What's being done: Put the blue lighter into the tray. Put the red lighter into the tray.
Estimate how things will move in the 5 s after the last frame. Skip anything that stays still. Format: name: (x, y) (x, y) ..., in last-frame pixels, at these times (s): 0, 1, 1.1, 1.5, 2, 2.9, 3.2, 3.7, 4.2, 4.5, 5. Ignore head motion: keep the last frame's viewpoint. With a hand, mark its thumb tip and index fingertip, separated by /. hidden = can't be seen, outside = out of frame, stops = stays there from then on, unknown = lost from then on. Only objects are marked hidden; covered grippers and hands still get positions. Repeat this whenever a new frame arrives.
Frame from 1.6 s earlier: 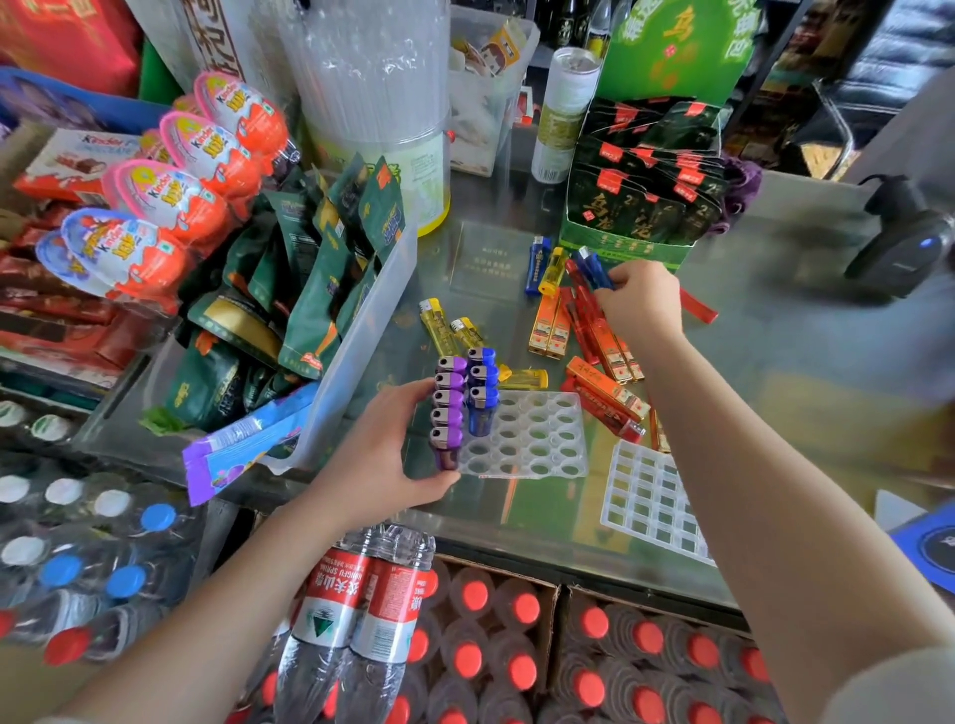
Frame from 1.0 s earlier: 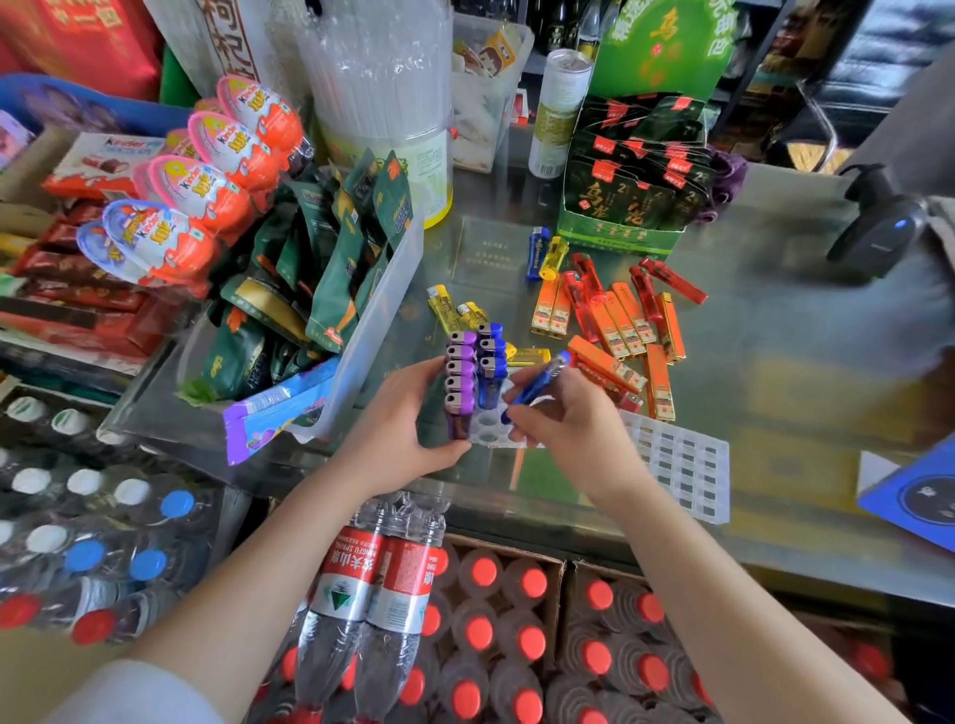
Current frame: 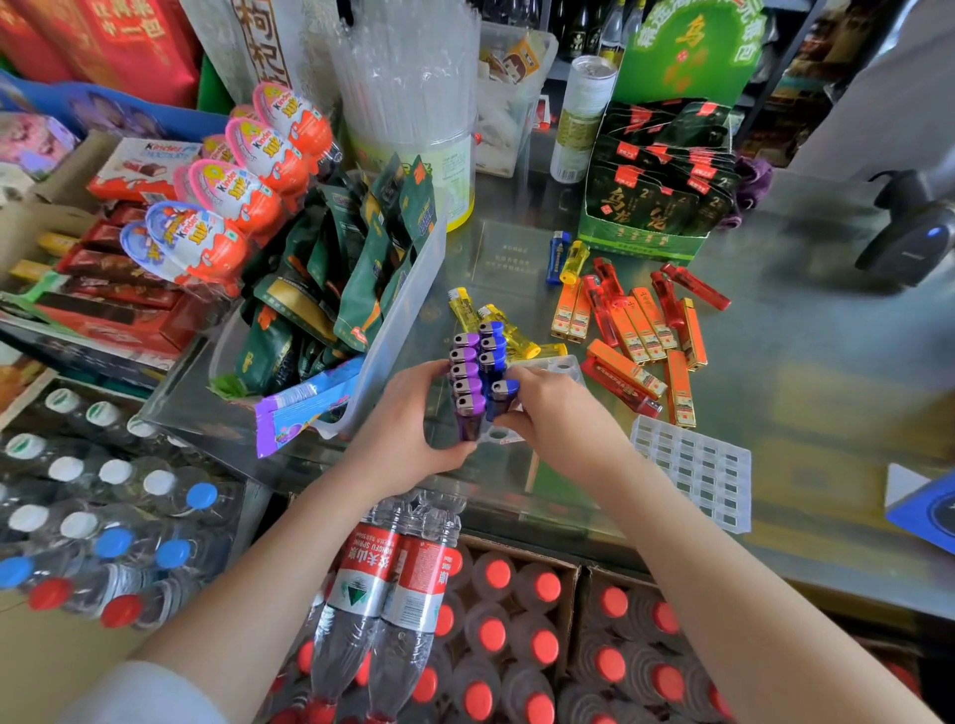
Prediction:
blue lighter: (503, 396) (500, 375) stops
blue lighter: (558, 257) (558, 257) (558, 257) (551, 240) (546, 243) (502, 394) (503, 398) (500, 395) (502, 413) stops
red lighter: (622, 388) (622, 388) (622, 388) (622, 388) (622, 388) (622, 388) (622, 388) (622, 388) (622, 388) (605, 368) (585, 361)
clear plastic tray with round holes: (518, 403) (529, 393) (530, 392) (532, 390) (532, 390) (529, 379) (529, 378) (531, 378) (531, 396) (533, 400) (534, 406)
left hand: (477, 440)/(467, 377) (472, 430)/(461, 362) (470, 428)/(459, 360) (472, 430)/(459, 355) (472, 427)/(460, 353) (477, 426)/(466, 362) (476, 426)/(465, 362) (475, 425)/(463, 361) (474, 435)/(466, 363) (471, 436)/(468, 358) (476, 446)/(464, 366)
right hand: (493, 407)/(500, 384) (568, 275)/(556, 267) (570, 259)/(561, 256) (559, 255)/(569, 244) (535, 261)/(546, 257) (489, 413)/(506, 407) (491, 416)/(512, 411) (485, 415)/(518, 410) (614, 350)/(604, 345) (602, 380)/(609, 361) (584, 360)/(586, 356)

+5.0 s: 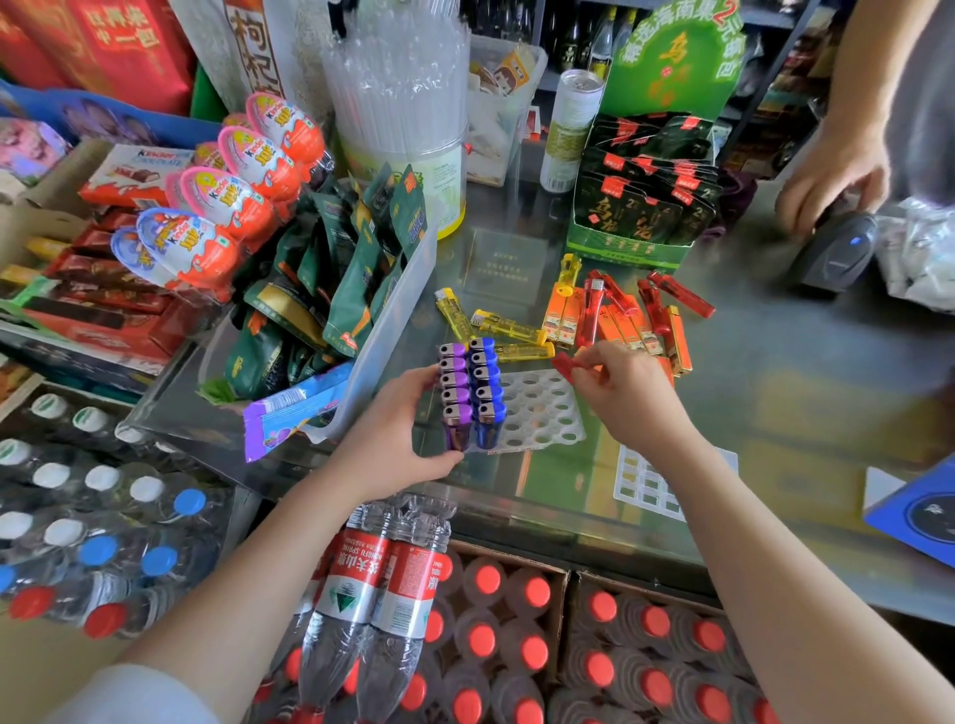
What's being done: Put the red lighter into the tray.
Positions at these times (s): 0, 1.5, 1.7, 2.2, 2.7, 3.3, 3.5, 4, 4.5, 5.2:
red lighter: (569, 366) (507, 349) (511, 351) (524, 326) stops
red lighter: (589, 311) (589, 311) (589, 311) (589, 311) (577, 299) (549, 361) (536, 370) (528, 376) (514, 359) (528, 345)
clear plastic tray with round holes: (522, 411) (521, 415) (520, 415) (524, 410) (524, 411) (519, 423) (517, 425) (518, 422) (516, 421) (533, 391)
left hand: (465, 451)/(454, 372) (463, 451)/(456, 371) (463, 450)/(455, 372) (464, 450)/(456, 370) (464, 451)/(459, 368) (467, 449)/(456, 368) (467, 450)/(454, 367) (466, 448)/(457, 370) (468, 448)/(456, 370) (479, 423)/(476, 358)
right hand: (571, 365)/(574, 362) (504, 376)/(507, 367) (504, 378)/(511, 371) (596, 318)/(589, 308) (572, 322)/(587, 337) (521, 391)/(527, 376) (514, 388)/(521, 387) (510, 389)/(527, 375) (510, 385)/(524, 379) (608, 292)/(609, 292)

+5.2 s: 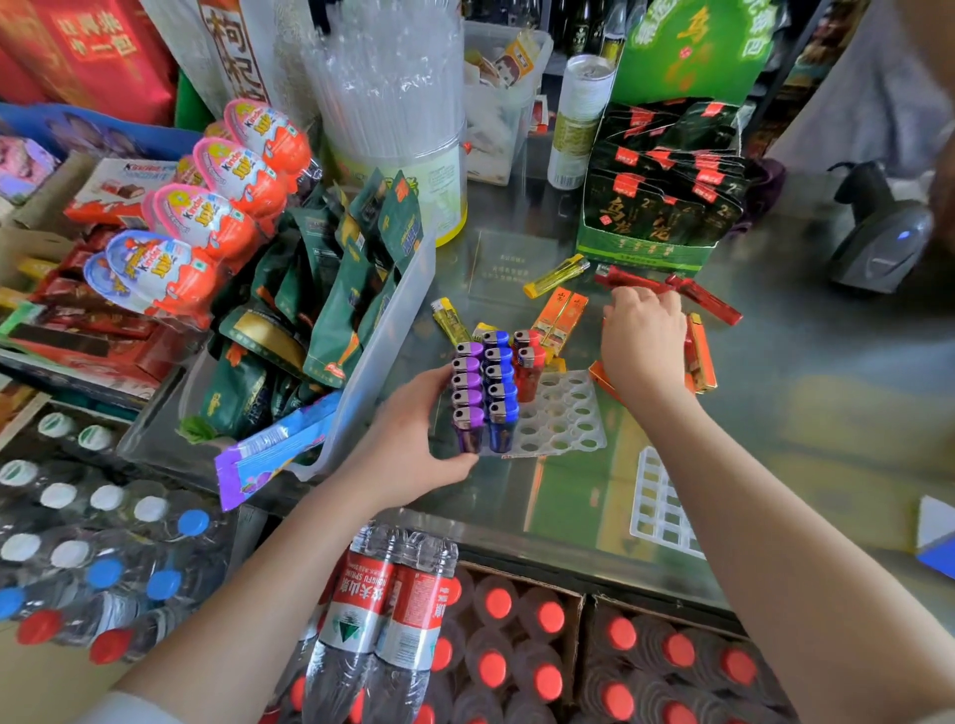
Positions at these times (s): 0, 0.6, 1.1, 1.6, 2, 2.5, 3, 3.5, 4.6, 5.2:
red lighter: (633, 281) (592, 285) (576, 386) (548, 410) (530, 398) (533, 402) (537, 382) stops
red lighter: (689, 349) (689, 349) (689, 349) (689, 349) (689, 349) (689, 349) (678, 315) (664, 308) (564, 405) (545, 409)
clear plastic tray with round holes: (540, 415) (543, 414) (534, 424) (529, 444) (526, 447) (534, 442) (565, 416) (565, 416) (552, 436) (547, 433)
left hand: (482, 450)/(478, 378) (478, 453)/(471, 374) (480, 452)/(471, 371) (475, 482)/(457, 397) (478, 481)/(460, 396) (478, 465)/(483, 402) (505, 451)/(504, 378) (505, 451)/(497, 375) (490, 459)/(478, 376) (488, 458)/(474, 372)
right hand: (622, 301)/(623, 299) (618, 286)/(608, 280) (561, 391)/(557, 376) (524, 414)/(530, 369) (521, 420)/(529, 405) (541, 421)/(535, 375) (684, 325)/(686, 319) (648, 320)/(640, 306) (560, 405)/(562, 394) (541, 420)/(552, 410)

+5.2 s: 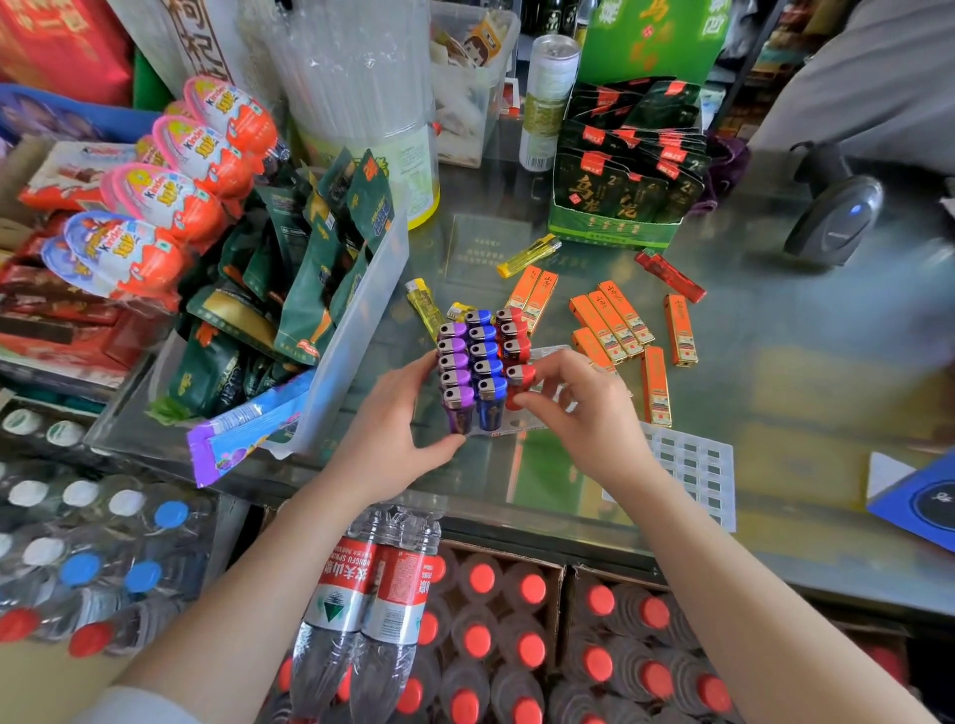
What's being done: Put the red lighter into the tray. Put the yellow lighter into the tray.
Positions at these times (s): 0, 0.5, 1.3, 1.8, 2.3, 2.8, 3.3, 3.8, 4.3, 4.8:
red lighter: (671, 276) (671, 276) (631, 271) (554, 337) (520, 419) (503, 421) (493, 427) stops
yellow lighter: (460, 312) (460, 312) (460, 312) (460, 312) (460, 312) (460, 312) (460, 312) (470, 311) (525, 327) (505, 351)
clear plastic tray with round holes: (522, 406) (526, 401) (544, 379) (533, 397) (508, 414) (503, 413) (503, 410) (507, 412) (508, 411) (505, 420)
left hand: (465, 432)/(449, 349) (471, 427)/(468, 367) (485, 416)/(484, 364) (471, 440)/(456, 362) (451, 460)/(429, 380) (452, 458)/(433, 383) (454, 457)/(420, 366) (454, 462)/(421, 373) (452, 459)/(424, 371) (444, 469)/(422, 400)
right hand: (515, 393)/(526, 382) (513, 391)/(528, 377) (643, 272)/(646, 261) (563, 329)/(564, 309) (528, 415)/(520, 398) (504, 425)/(508, 416) (526, 407)/(515, 378) (489, 315)/(482, 298) (515, 348)/(523, 342) (501, 373)/(506, 349)

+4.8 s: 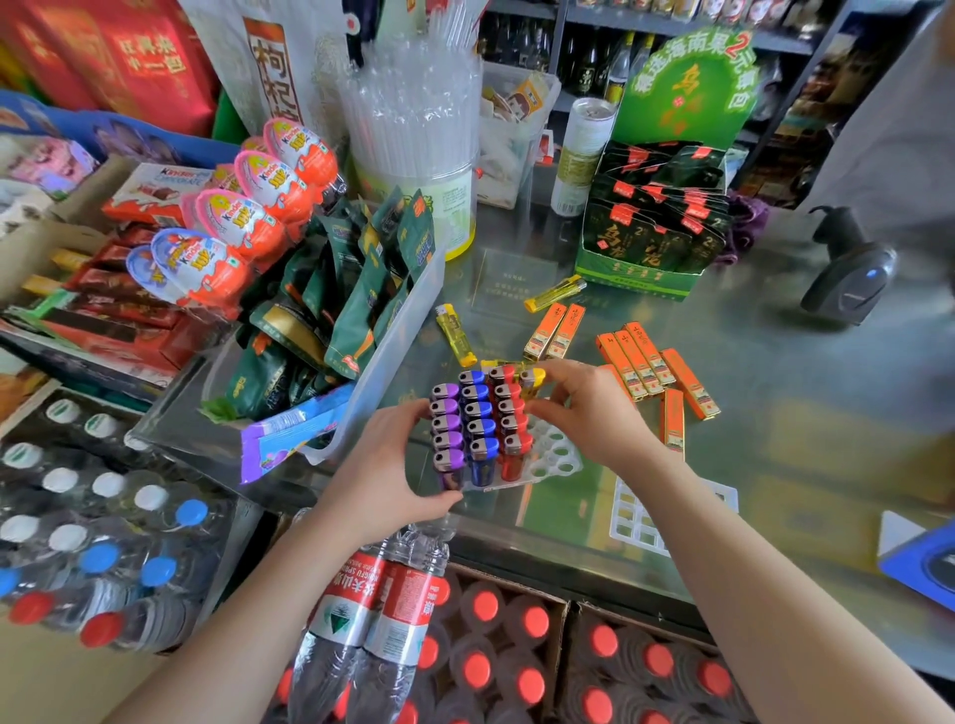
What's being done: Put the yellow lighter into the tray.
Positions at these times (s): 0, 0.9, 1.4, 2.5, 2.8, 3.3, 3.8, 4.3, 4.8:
yellow lighter: (455, 334) (452, 331) (518, 302) (543, 394) (542, 394) (553, 393) (563, 402) (546, 392) (539, 398)
right hand: (524, 401)/(530, 379) (464, 351)/(443, 344) (514, 320)/(520, 309) (526, 416)/(532, 406) (524, 419)/(536, 408) (531, 398)/(554, 394) (542, 411)/(547, 407) (531, 415)/(542, 355) (524, 421)/(545, 413)

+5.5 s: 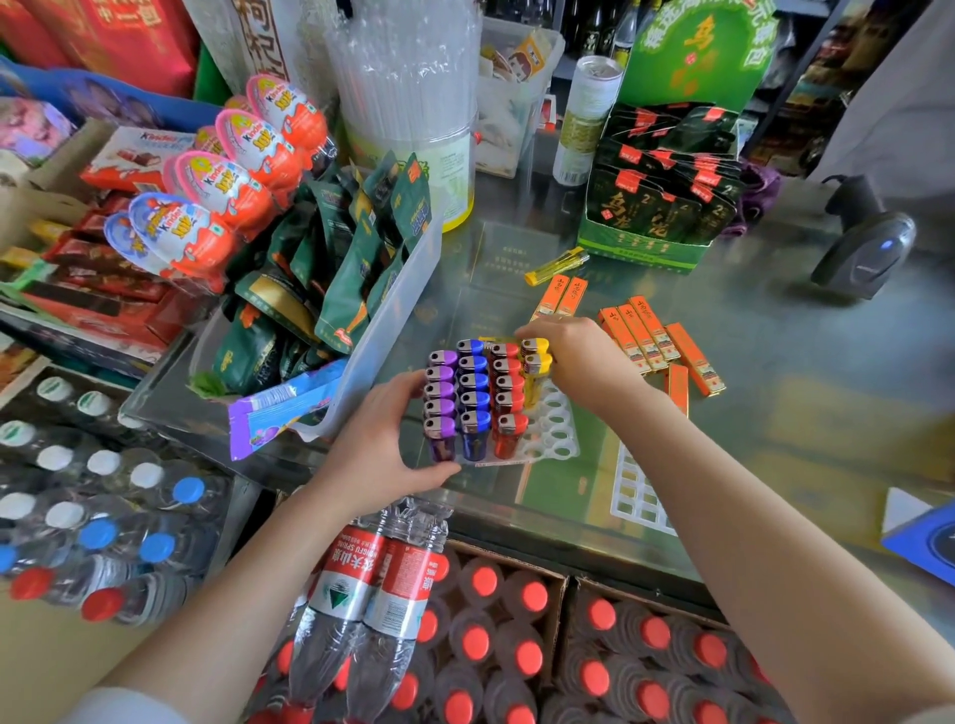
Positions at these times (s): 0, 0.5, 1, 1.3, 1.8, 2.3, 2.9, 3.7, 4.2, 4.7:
yellow lighter: (516, 337) (598, 369) (569, 399) (557, 396) (542, 391) (541, 374) stops
yellow lighter: (557, 266) (557, 266) (557, 266) (557, 266) (557, 266) (534, 273) (502, 272) (566, 401) (552, 402) (544, 399)
right hand: (561, 344)/(520, 327) (578, 374)/(596, 383) (531, 402)/(550, 403) (530, 404)/(547, 380) (552, 420)/(552, 333) (561, 277)/(544, 258) (547, 298)/(507, 249) (552, 410)/(552, 401) (547, 408)/(553, 380) (535, 406)/(551, 401)

